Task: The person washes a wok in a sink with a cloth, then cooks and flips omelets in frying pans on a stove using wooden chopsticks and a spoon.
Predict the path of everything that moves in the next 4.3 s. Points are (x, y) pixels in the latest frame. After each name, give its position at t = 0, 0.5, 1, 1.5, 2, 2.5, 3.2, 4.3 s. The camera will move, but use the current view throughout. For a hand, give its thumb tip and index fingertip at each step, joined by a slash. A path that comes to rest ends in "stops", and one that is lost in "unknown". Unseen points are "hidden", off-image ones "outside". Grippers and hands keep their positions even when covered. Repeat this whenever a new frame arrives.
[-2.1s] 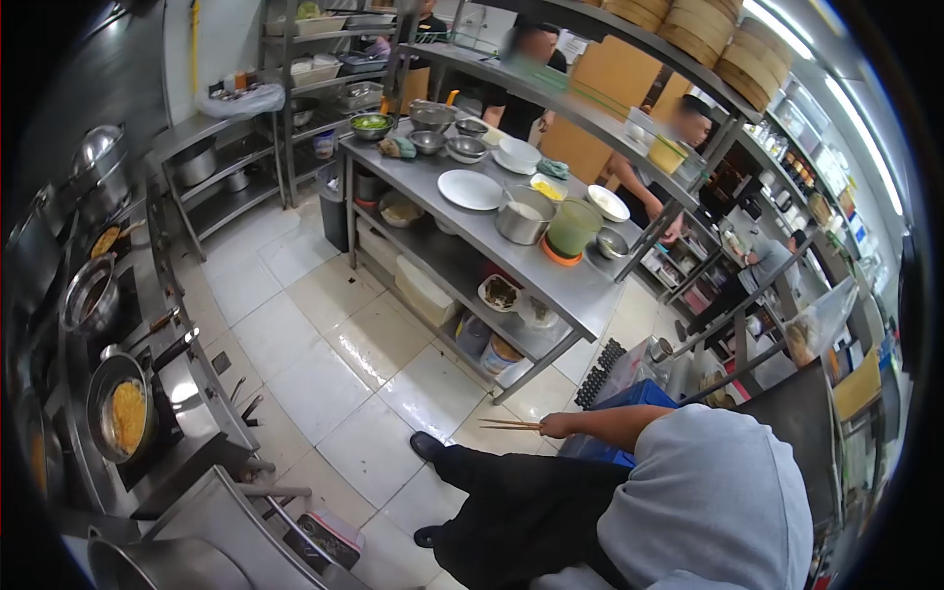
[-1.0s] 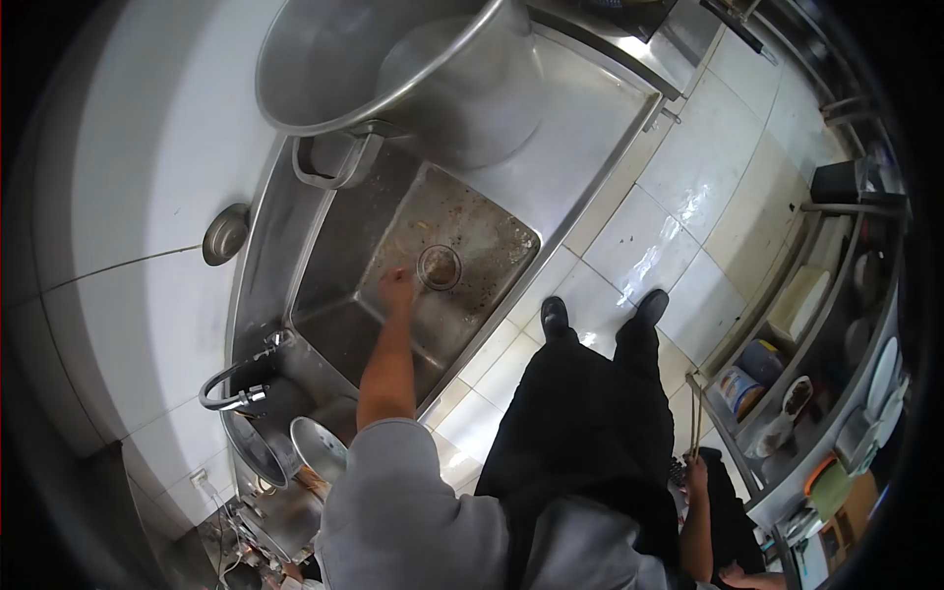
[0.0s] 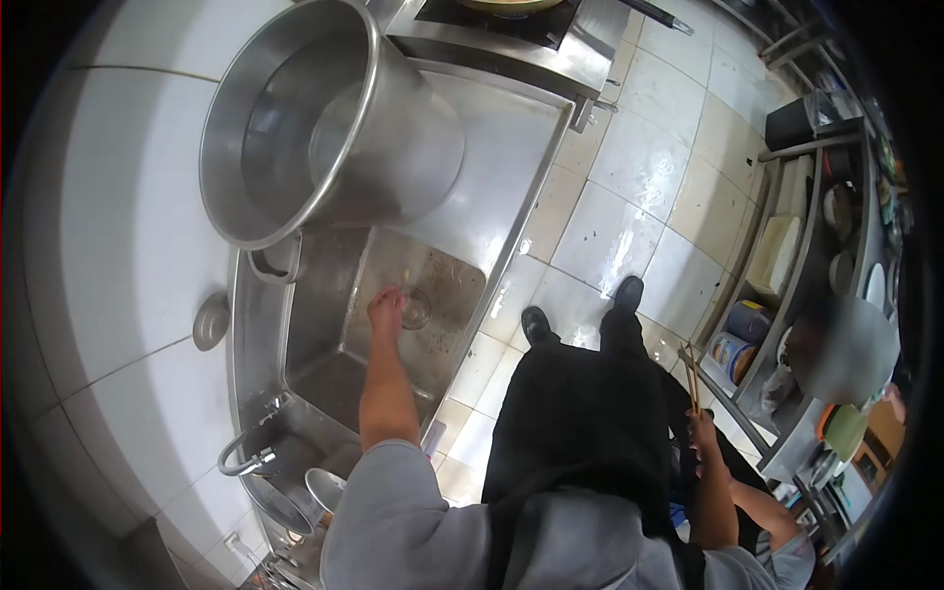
wooden chopstick: (695, 379) (703, 367) (729, 329) (805, 246) (829, 219) (832, 119) (775, 50) outside
wooden chopstick: (690, 382) (698, 369) (725, 329) (801, 245) (827, 216) (829, 119) (772, 53) outside
left hand: (396, 285)/(395, 280) (416, 281)/(405, 285) (507, 240)/(504, 244) (749, 76)/(747, 72) unknown
right hand: (693, 408)/(689, 412) (701, 401)/(698, 403) (725, 358)/(721, 361) (799, 258)/(792, 262) (829, 236)/(822, 237) (836, 139)/(830, 139) (795, 77)/(796, 86) outside

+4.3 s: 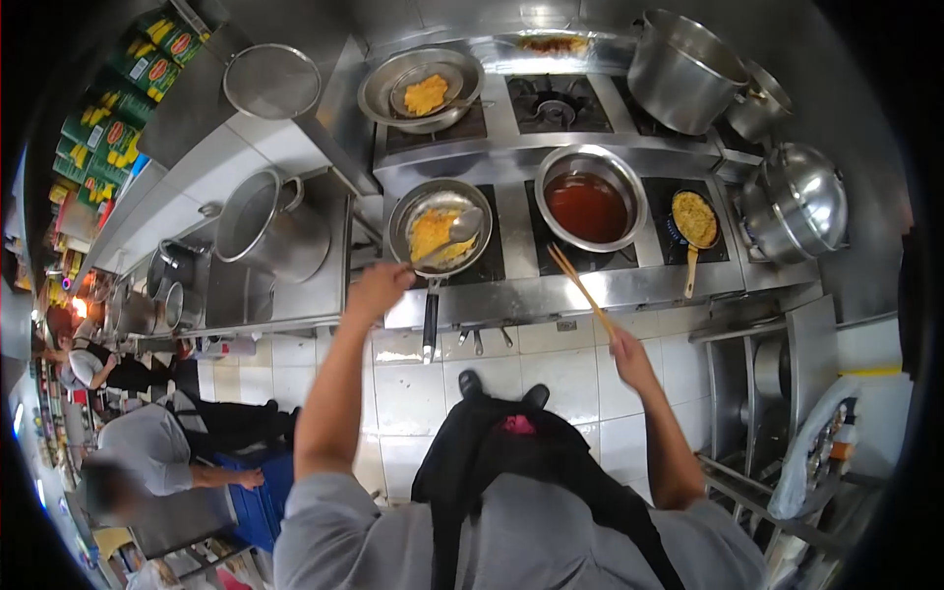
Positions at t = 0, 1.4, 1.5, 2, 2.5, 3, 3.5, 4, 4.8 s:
wooden chopstick: (584, 291) (471, 221) (475, 219) (474, 219) (475, 222) (476, 227) (470, 223) (461, 232) (481, 235)
wooden chopstick: (580, 292) (470, 224) (472, 222) (472, 222) (474, 225) (475, 229) (469, 225) (460, 235) (480, 237)
long metal spoon with wooden handle: (440, 246) (398, 249) (398, 248) (401, 252) (393, 242) (408, 259) (417, 261) (403, 239) (407, 245)
golden yellow omelet: (435, 236) (438, 222) (437, 221) (442, 219) (446, 219) (444, 219) (450, 223) (436, 215) (443, 232)
left hand: (411, 273)/(406, 266) (381, 265)/(379, 270) (384, 267)/(382, 272) (389, 276)/(383, 276) (379, 272)/(376, 269) (394, 275)/(386, 272) (415, 276)/(412, 281) (396, 291)/(381, 271) (393, 289)/(388, 275)
right hand: (614, 334)/(608, 320) (493, 238)/(493, 229) (494, 239)/(494, 229) (494, 236)/(496, 230) (497, 239)/(500, 233) (497, 244)/(498, 235) (489, 238)/(489, 230) (475, 240)/(474, 235) (502, 262)/(504, 253)

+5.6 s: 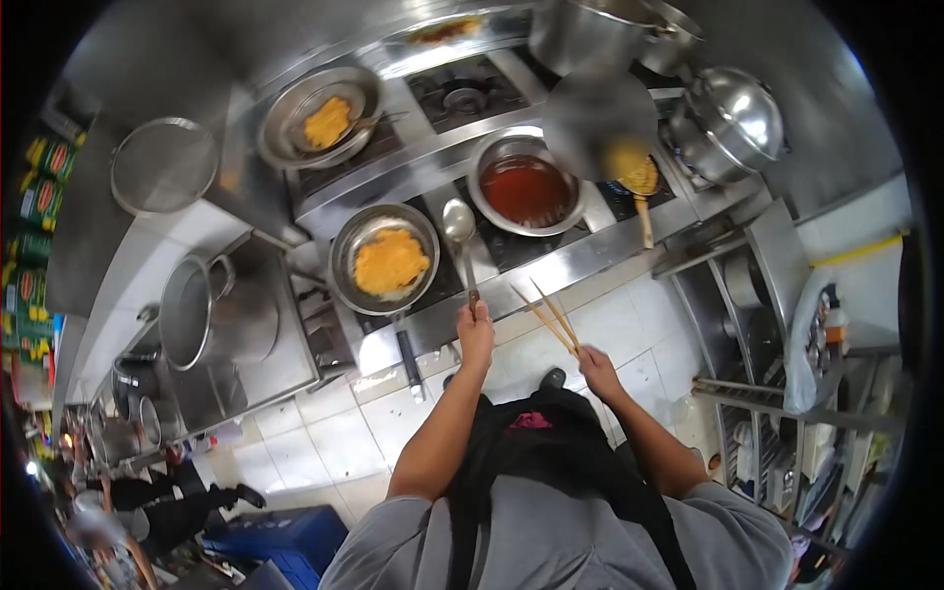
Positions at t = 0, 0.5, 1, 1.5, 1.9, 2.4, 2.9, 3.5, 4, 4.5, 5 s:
wooden chopstick: (558, 316) (703, 393) (745, 337) (731, 322) (725, 299) (713, 296) (720, 315) (728, 303) (730, 258) (691, 196) (683, 153)
wooden chopstick: (547, 320) (699, 393) (742, 339) (727, 324) (723, 303) (713, 298) (718, 319) (725, 306) (727, 260) (685, 198) (651, 167)
long metal spoon with wooden handle: (466, 258) (497, 269) stops
small frying pan with wooden handle: (634, 171) (634, 171) (633, 165) (662, 184) (654, 355) hidden (649, 460) (679, 259) (634, 164) stops
round herb-flecked omelet: (634, 170) (634, 170) (634, 164) (665, 182) (663, 354) hidden (664, 460) (694, 258) (644, 160) stops
left hand: (477, 301)/(483, 302) (542, 287)/(537, 284) (656, 213)/(657, 223) (669, 231)/(669, 255) (674, 400)/(682, 408) outside (665, 476)/(680, 472) (694, 326)/(703, 344) (648, 204)/(655, 226) (695, 210)/(699, 217) (648, 175)/(644, 176)
right hand: (580, 347)/(573, 347) (702, 410)/(697, 411) (751, 348)/(745, 355) (738, 333)/(736, 337) (733, 303)/(734, 307) (720, 300)/(722, 305) (729, 317)/(729, 320) (740, 312)/(738, 319) (745, 269)/(746, 282) (709, 212)/(702, 219) (702, 162)/(697, 161)

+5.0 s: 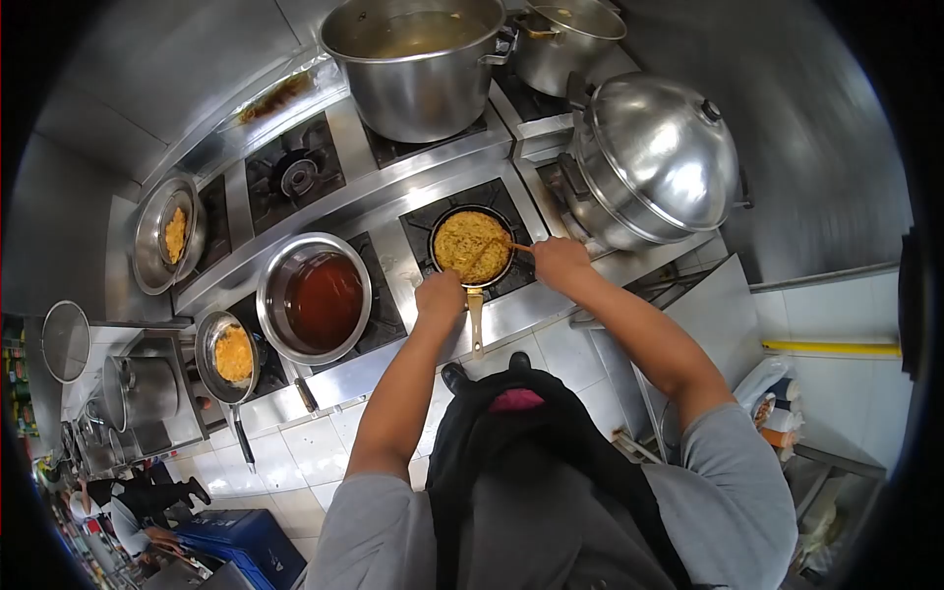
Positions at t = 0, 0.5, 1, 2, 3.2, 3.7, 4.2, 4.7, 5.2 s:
wooden chopstick: (515, 245) (498, 228) (488, 247) (502, 272) (522, 239) (518, 240) (517, 255) (499, 259) (511, 258)
wooden chopstick: (463, 267) (446, 231) (428, 254) (446, 260) (460, 243) (445, 243) (429, 263) (432, 261) (434, 275)
left hand: (452, 281)/(452, 279) (421, 237)/(415, 240) (406, 252)/(399, 251) (418, 259)/(411, 260) (440, 238)/(434, 238) (434, 243)/(425, 242) (410, 266)/(409, 265) (410, 255)/(403, 252) (411, 272)/(408, 274)
right hand: (545, 257)/(543, 251) (524, 236)/(524, 235) (510, 250)/(507, 247) (526, 274)/(524, 271) (545, 251)/(545, 250) (536, 247)/(534, 242) (534, 260)/(532, 254) (520, 261)/(517, 259) (531, 260)/(518, 252)

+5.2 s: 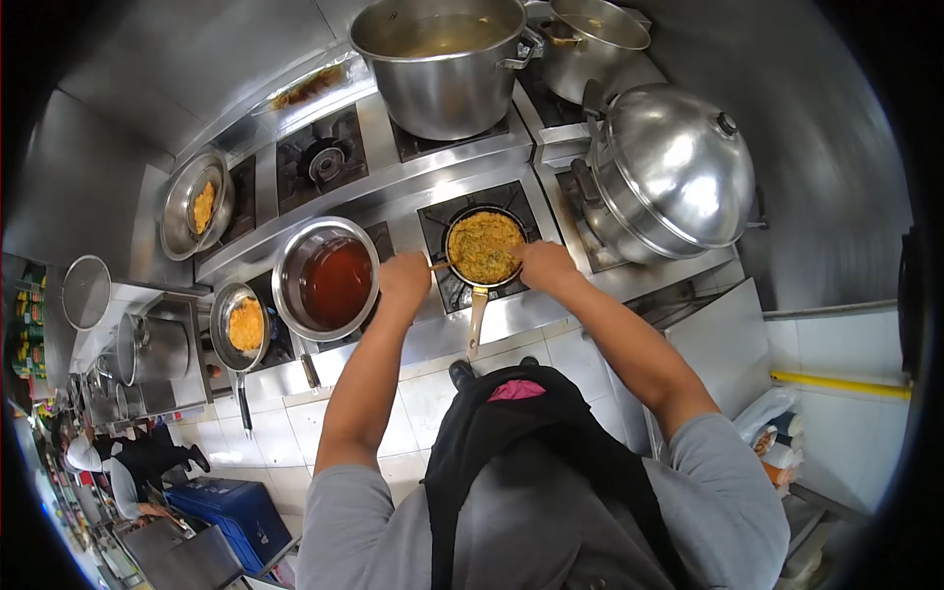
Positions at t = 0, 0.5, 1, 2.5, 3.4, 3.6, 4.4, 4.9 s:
wooden chopstick: (515, 257) (433, 339) (390, 440) (316, 377) (311, 404) (291, 392) (242, 358) (257, 340)
wooden chopstick: (440, 265) (416, 350) (392, 465) (319, 392) (309, 405) (289, 392) (242, 361) (257, 342)
long metal spoon with wooden handle: (304, 355) (304, 355) (304, 355) (304, 355) (291, 343) (264, 357) (190, 376) (198, 372)
left hand: (417, 260)/(415, 262) (454, 369)/(462, 375) (411, 465)/(418, 470) (287, 418)/(303, 407) (300, 381)/(295, 375) (271, 398)/(273, 395) (177, 372)/(179, 368) (189, 374)/(188, 376)
right hand: (533, 260)/(523, 252) (479, 392)/(480, 391) (444, 349)/(449, 351) (332, 435)/(340, 440) (324, 445)/(326, 450) (308, 433)/(309, 435) (260, 372)/(268, 367) (277, 360)/(286, 354)

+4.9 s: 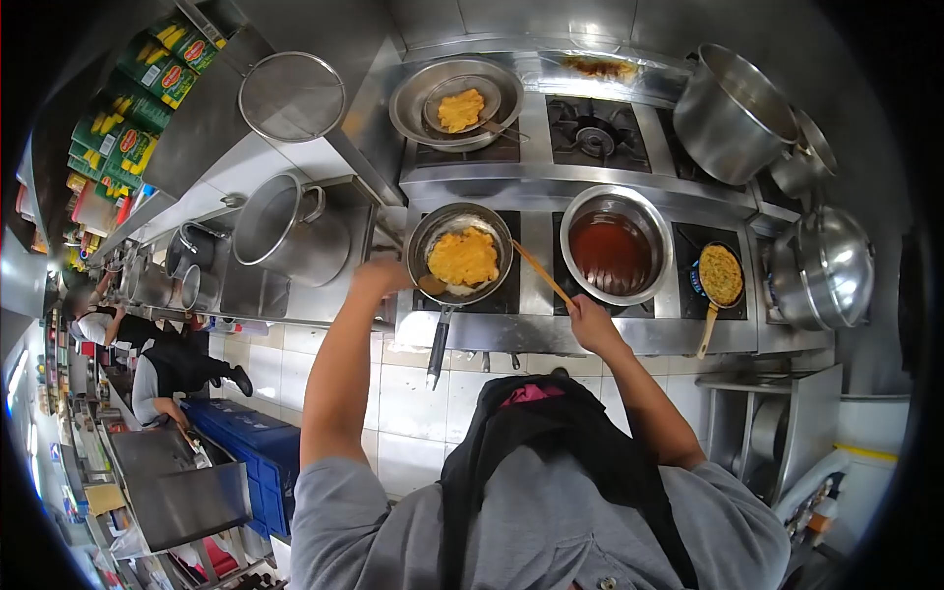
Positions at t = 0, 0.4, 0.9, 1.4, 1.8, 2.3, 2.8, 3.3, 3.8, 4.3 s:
wooden chopstick: (543, 273) (530, 268) (518, 267) (510, 258) (504, 260) (487, 255) (509, 257) (484, 266) (454, 236) (467, 241)
wooden chopstick: (541, 276) (528, 271) (516, 270) (507, 261) (502, 265) (486, 258) (508, 261) (482, 269) (452, 239) (463, 244)
long metal spoon with wooden handle: (419, 282) (425, 295) (437, 287) (431, 289) (429, 290) (421, 297) (437, 290) (428, 292) (384, 266) (397, 278)
golden yellow omelet: (463, 257) (463, 257) (481, 246) (486, 249) (485, 247) (466, 258) (480, 245) (459, 247) (426, 222) (433, 226)
left hand: (405, 279)/(393, 281) (407, 308)/(396, 313) (424, 296)/(420, 301) (422, 295)/(420, 301) (413, 302)/(413, 309) (407, 314)/(404, 314) (422, 301)/(421, 305) (415, 307)/(410, 311) (369, 286)/(366, 287) (375, 315)/(376, 316)
right hand: (571, 303)/(574, 301) (560, 298)/(563, 293) (539, 288)/(543, 282) (539, 283)/(543, 280) (532, 281)/(538, 277) (519, 278)/(521, 273) (532, 277)/(536, 273) (508, 281)/(510, 275) (495, 262)/(496, 259) (509, 285)/(507, 270)

